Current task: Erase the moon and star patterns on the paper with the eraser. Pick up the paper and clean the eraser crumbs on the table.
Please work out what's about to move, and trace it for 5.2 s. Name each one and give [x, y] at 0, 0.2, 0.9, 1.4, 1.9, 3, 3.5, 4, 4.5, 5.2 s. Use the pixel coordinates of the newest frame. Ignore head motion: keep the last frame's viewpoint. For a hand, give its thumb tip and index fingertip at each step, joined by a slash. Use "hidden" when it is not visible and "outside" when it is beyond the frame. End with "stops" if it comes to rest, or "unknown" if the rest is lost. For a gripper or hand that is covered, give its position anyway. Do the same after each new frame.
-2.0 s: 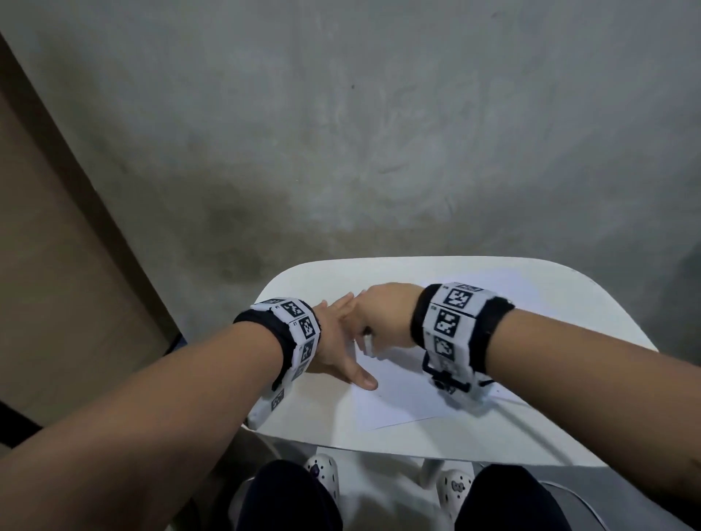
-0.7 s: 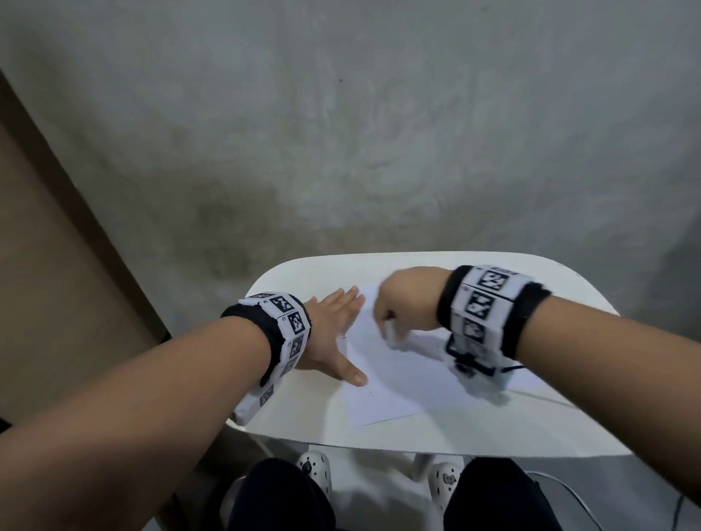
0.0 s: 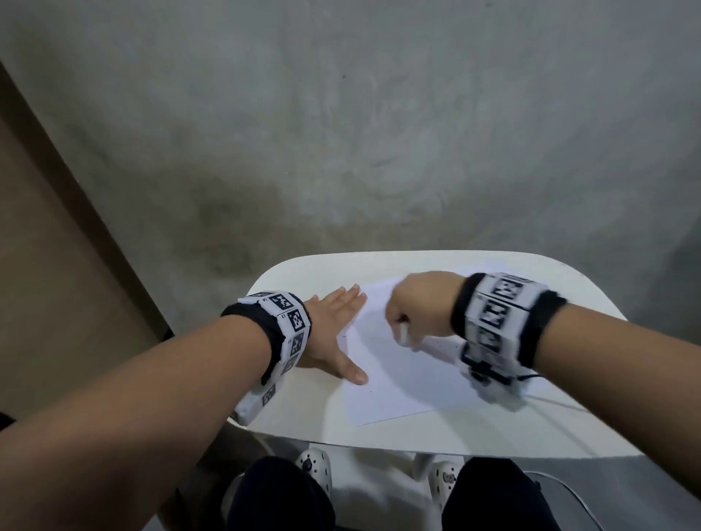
small white eraser: [404, 334] [420, 337] [421, 308] [411, 307] [297, 273] hidden hidden hidden hidden hidden
white sheet of paper: [444, 350] [444, 350] [444, 350] [444, 350] [444, 350] [423, 288] [418, 269] [418, 234] [420, 242] [402, 219]
dark eraser crumbs: hidden hidden [415, 367] [415, 367] [415, 367] [418, 327] [420, 370] [420, 370] [420, 370] hidden
left hand: [360, 382]/[366, 293] [362, 382]/[364, 293] [345, 381]/[360, 292] [411, 305]/[402, 308] [290, 269]/[290, 270] [300, 255]/[301, 243] [296, 273]/[307, 263] [300, 253]/[309, 245] [308, 279]/[316, 266] [315, 197]/[336, 192]
right hand: [410, 340]/[397, 337] [427, 346]/[415, 344] [426, 308]/[412, 305] [419, 312]/[421, 297] [519, 314]/[518, 282] [542, 244]/[525, 240] [531, 274]/[534, 279] [527, 258]/[524, 261] [516, 263]/[514, 272] [361, 319]/[342, 236]

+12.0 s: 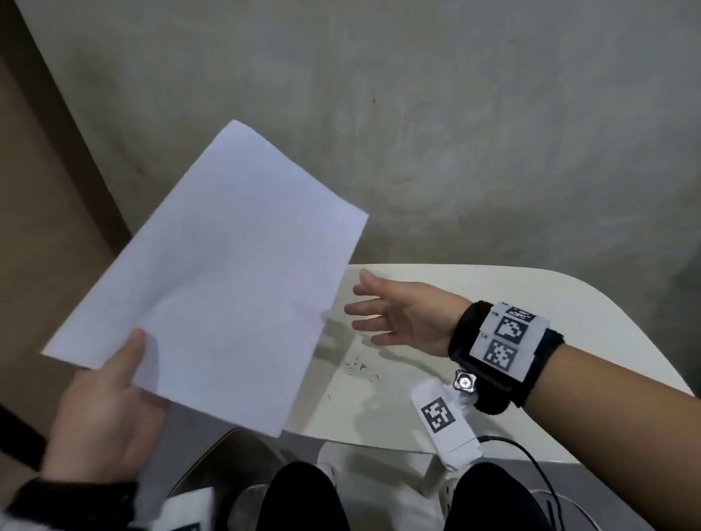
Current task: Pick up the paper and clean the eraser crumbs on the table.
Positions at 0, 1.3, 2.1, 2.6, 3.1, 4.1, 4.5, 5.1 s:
white sheet of paper: [225, 279] [539, 314] stops
dark eraser crumbs: [361, 368] [361, 368] [361, 368] [361, 368] [361, 368] [330, 363] [320, 362] [320, 362]
left hand: [139, 329]/[169, 318] [258, 392]/[268, 373] [342, 371]/[294, 332] unknown
right hand: [350, 280]/[344, 291] [529, 262]/[530, 240] [413, 355]/[418, 332] unknown

